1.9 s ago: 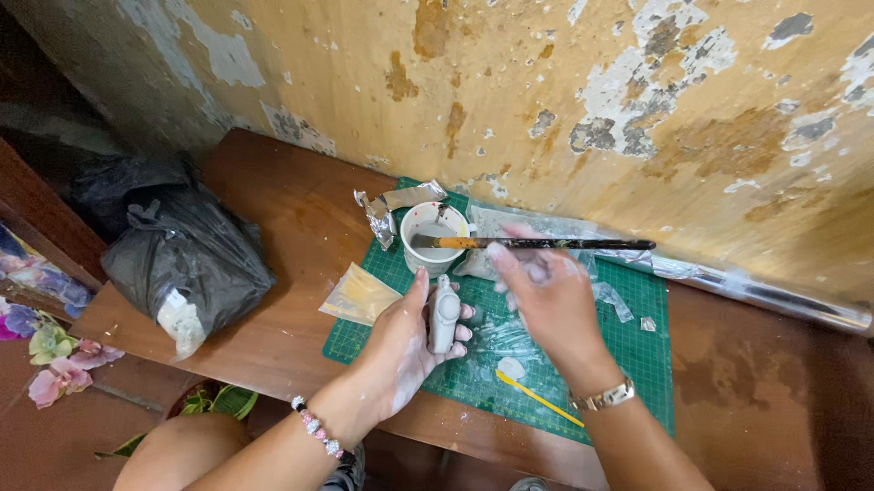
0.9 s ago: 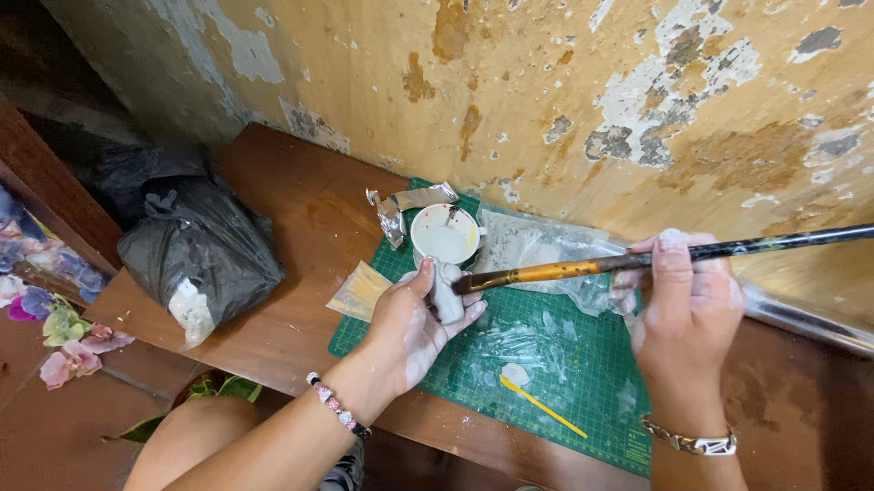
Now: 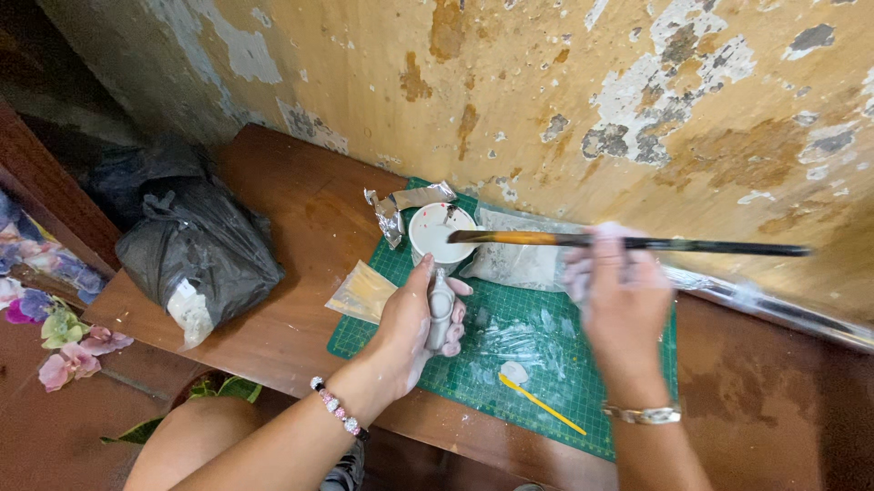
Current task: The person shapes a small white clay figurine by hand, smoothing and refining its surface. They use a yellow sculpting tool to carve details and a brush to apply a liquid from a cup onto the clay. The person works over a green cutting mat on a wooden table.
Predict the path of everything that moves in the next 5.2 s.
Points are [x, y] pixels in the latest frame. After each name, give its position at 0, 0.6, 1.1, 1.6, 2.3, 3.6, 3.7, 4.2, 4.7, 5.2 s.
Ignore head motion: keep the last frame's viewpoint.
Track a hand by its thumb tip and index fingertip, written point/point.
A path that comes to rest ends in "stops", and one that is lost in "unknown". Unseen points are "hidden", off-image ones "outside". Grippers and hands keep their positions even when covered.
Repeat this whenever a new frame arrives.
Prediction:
white clay figurine: [440, 312] [462, 321] [512, 318] [503, 336] [518, 326] [531, 328] stops
black-handled paintbrush: [628, 243] [540, 258] stops
yellow sculpting tool: [541, 404] [541, 404] [541, 404] [539, 407] [628, 368] [643, 358] [641, 357] [640, 356] [646, 359] [643, 351]
left hand: [428, 258]/[467, 293] [477, 248]/[489, 312] [550, 322]/[520, 346] [534, 282]/[522, 328] [528, 286]/[535, 304] [562, 358]/[557, 331] [561, 359]/[559, 332] [563, 364]/[561, 337] [562, 365]/[561, 335] [569, 361]/[561, 333]
right hand: [604, 229]/[579, 237] [526, 303]/[528, 288] [542, 388]/[543, 361] [528, 426]/[538, 403] [629, 368]/[600, 340] [612, 351]/[603, 347] [608, 352]/[600, 351] [606, 352]/[603, 354] [612, 352]/[609, 354] [614, 348]/[612, 348]

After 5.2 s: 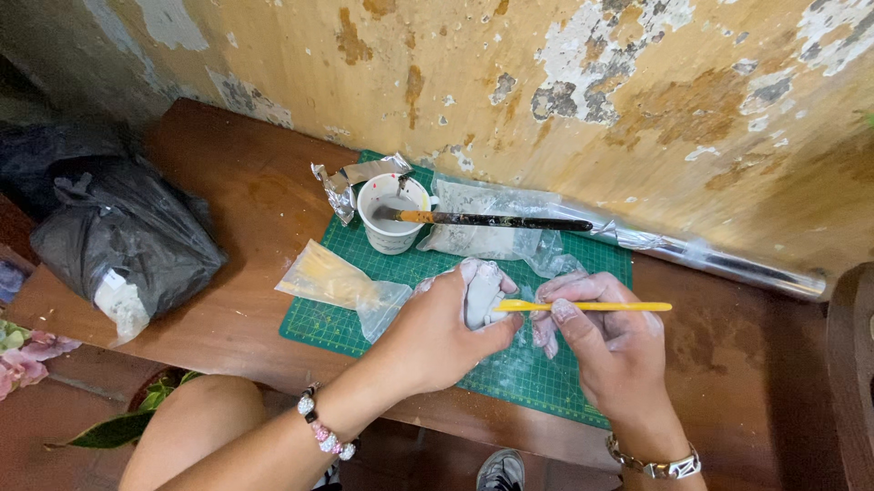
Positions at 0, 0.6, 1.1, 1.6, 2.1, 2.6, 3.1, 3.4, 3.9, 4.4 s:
white clay figurine: [482, 296] [485, 298] [489, 311] [490, 355] [487, 366] [488, 369] [487, 371] [486, 368] [483, 359] [484, 356]
yellow sculpting tool: [583, 306] [586, 305] [599, 308] [564, 323] [549, 330] [551, 330] [545, 332] [547, 334] [560, 319] [563, 317]
left hand: [517, 323]/[510, 296] [520, 324]/[511, 299] [521, 343]/[510, 319] [495, 398]/[477, 368] [491, 409]/[486, 387] [489, 413]/[485, 393] [488, 413]/[480, 398] [488, 412]/[487, 392] [490, 404]/[495, 378] [495, 403]/[503, 377]
right hand: [559, 306]/[558, 306] [563, 304]/[561, 306] [575, 310]/[570, 303] [550, 336]/[540, 336] [535, 342]/[528, 341] [535, 342]/[529, 344] [528, 346]/[522, 338] [531, 346]/[525, 342] [545, 329]/[539, 329] [546, 327]/[541, 326]

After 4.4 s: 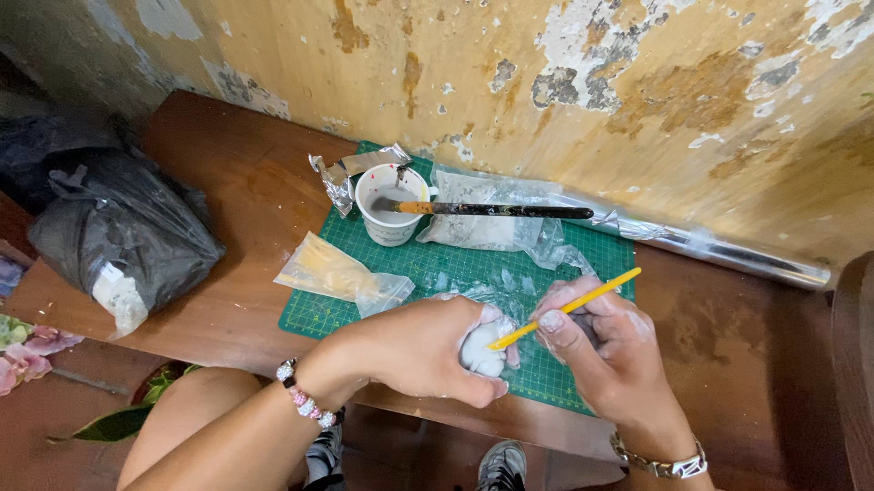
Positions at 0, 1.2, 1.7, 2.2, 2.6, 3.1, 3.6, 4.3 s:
white clay figurine: [485, 348] [484, 342] [478, 307] [480, 309] [480, 309] [480, 309] [481, 311] [482, 303]
yellow sculpting tool: [564, 308] [570, 307] [575, 312] [580, 311] [577, 313] [583, 309] [579, 304] [588, 297]
left hand: [496, 394]/[504, 368] [498, 389]/[504, 365] [507, 347]/[500, 329] [506, 350]/[501, 333] [507, 350]/[490, 332] [508, 350]/[492, 330] [508, 352]/[480, 331] [517, 342]/[479, 322]
right hand: [547, 318]/[543, 317] [556, 317]/[549, 316] [556, 319]/[551, 311] [559, 319]/[554, 310] [558, 320]/[552, 315] [565, 313]/[558, 308] [562, 313]/[557, 306] [579, 304]/[564, 292]

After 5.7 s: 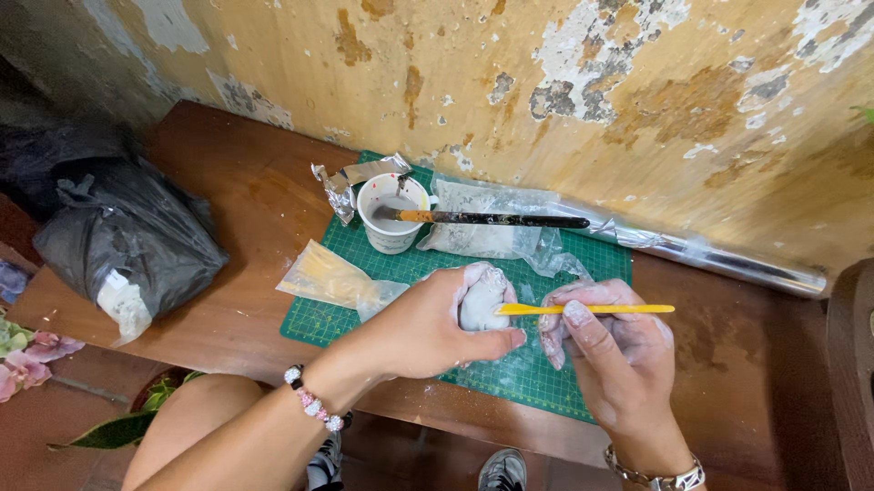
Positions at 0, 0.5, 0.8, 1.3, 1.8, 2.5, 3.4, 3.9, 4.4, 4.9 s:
white clay figurine: [483, 303] [487, 305] [485, 305] [482, 298] [474, 290] [470, 295] [481, 334] [483, 335] [483, 336] [475, 308]
yellow sculpting tool: [586, 308] [588, 307] [584, 309] [590, 309] [576, 303] [569, 307] [570, 315] [571, 316] [566, 320] [572, 315]
left hand: [521, 339]/[492, 326] [528, 345]/[502, 327] [523, 342]/[495, 325] [522, 337]/[494, 320] [509, 325]/[485, 311] [504, 331]/[477, 315] [503, 376]/[478, 349] [502, 381]/[490, 359] [504, 382]/[479, 355] [509, 351]/[484, 328]
right hand: [575, 318]/[569, 305] [578, 312]/[569, 304] [571, 317]/[564, 307] [576, 316]/[571, 306] [560, 311]/[551, 299] [551, 311]/[541, 306] [556, 322]/[547, 322] [556, 322]/[549, 322] [551, 325]/[543, 325] [554, 321]/[546, 315]

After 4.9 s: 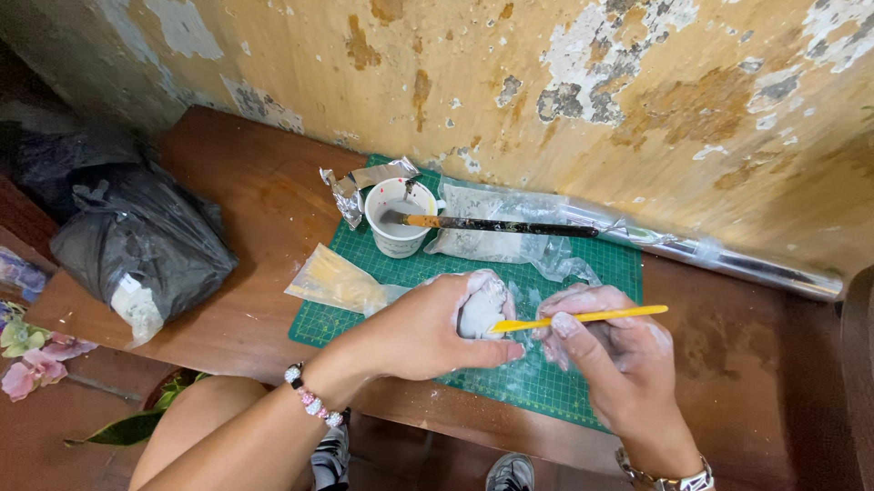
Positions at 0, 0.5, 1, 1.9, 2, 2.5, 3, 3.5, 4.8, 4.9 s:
white clay figurine: [482, 311] [483, 315] [488, 332] [493, 335] [491, 335] [483, 320] [482, 316] [479, 313] [477, 309] [475, 306]
yellow sculpting tool: [580, 318] [594, 310] [588, 313] [599, 320] [599, 323] [595, 344] [596, 337] [591, 339] [588, 349] [587, 354]
left hand: [517, 354]/[492, 331] [517, 358]/[481, 333] [538, 381]/[543, 324] [537, 381]/[510, 345] [535, 382]/[515, 344] [532, 362]/[508, 324] [533, 364]/[507, 319] [531, 361]/[506, 316] [533, 369]/[514, 285] [526, 364]/[512, 280]
right hand: [562, 324]/[554, 318] [581, 317]/[575, 307] [583, 318]/[569, 320] [585, 322]/[574, 323] [588, 326]/[574, 324] [576, 346]/[580, 340] [584, 337]/[585, 334] [577, 341]/[575, 334] [578, 344]/[579, 341] [571, 349]/[577, 346]

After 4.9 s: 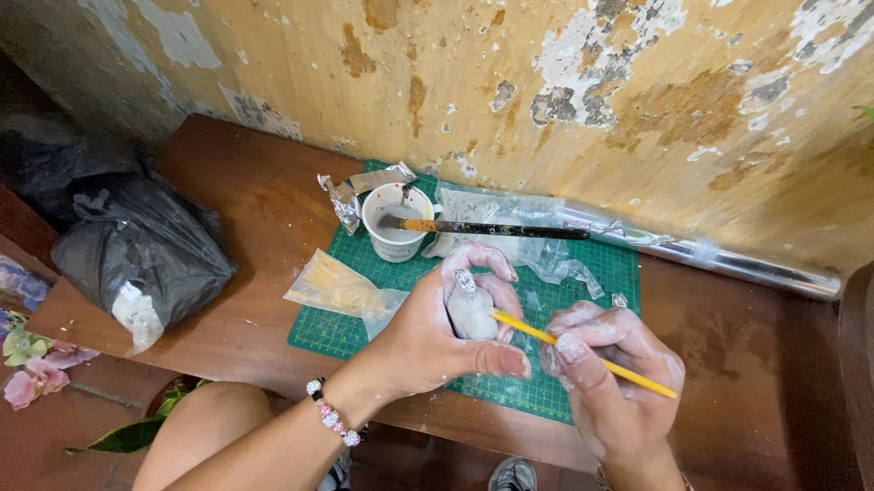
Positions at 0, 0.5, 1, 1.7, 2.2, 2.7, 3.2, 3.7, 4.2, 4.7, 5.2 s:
white clay figurine: [471, 308] [468, 302] [472, 305] [481, 345] [483, 352] [484, 352] [484, 346] [483, 342] [484, 341] [478, 338] [479, 336]
yellow sculpting tool: [583, 355] [584, 354] [589, 348] [582, 335] [585, 335] [589, 341] [586, 340] [593, 335] [584, 333] [582, 332] [587, 337]
left hand: [522, 365]/[508, 282] [520, 353]/[499, 276] [526, 361]/[507, 281] [521, 408]/[543, 312] [521, 419]/[558, 280] [520, 417]/[555, 281] [509, 403]/[534, 278] [511, 398]/[527, 277] [525, 406]/[559, 275] [522, 397]/[553, 264] [522, 392]/[555, 258]
right hand: [567, 350]/[574, 347] [569, 348]/[574, 347] [577, 341]/[579, 340] [576, 335]/[565, 345] [578, 332]/[571, 340] [578, 339]/[571, 346] [569, 335]/[568, 342] [573, 324]/[569, 334] [587, 326]/[574, 338] [583, 324]/[570, 337] [590, 331]/[574, 340]

